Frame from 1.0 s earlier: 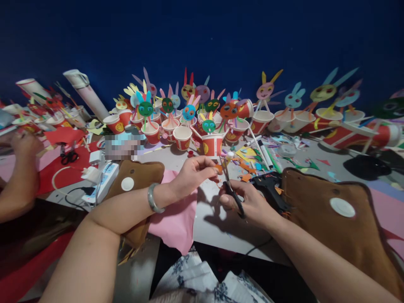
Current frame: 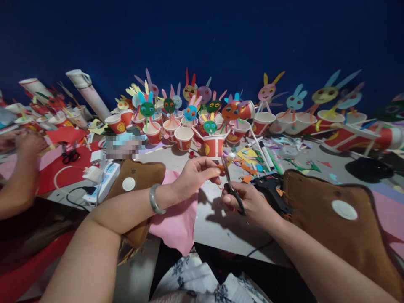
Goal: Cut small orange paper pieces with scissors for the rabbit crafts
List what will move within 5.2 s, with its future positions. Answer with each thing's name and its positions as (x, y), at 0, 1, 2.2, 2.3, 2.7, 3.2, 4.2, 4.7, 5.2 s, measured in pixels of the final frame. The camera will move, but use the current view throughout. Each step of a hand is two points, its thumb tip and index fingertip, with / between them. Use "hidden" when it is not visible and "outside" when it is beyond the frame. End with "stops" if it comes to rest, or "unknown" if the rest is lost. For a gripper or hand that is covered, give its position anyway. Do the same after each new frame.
black-handled scissors: (230, 184) (229, 186) (248, 176) (248, 177) (247, 177) (248, 178) (244, 179) (245, 180) (247, 177)
small orange paper piece: (220, 167) (219, 166) (227, 188) (226, 188) (226, 188) (227, 187) (227, 186) (228, 187) (230, 186)
left hand: (221, 170)/(217, 171) (220, 168)/(216, 170) (226, 190)/(224, 192) (225, 190)/(223, 191) (226, 189)/(224, 190) (226, 187)/(224, 188) (227, 185)/(224, 186) stops
right hand: (219, 196)/(229, 202) (219, 197)/(226, 202) (225, 184)/(232, 189) (225, 185)/(231, 189) (224, 187)/(231, 189) stops

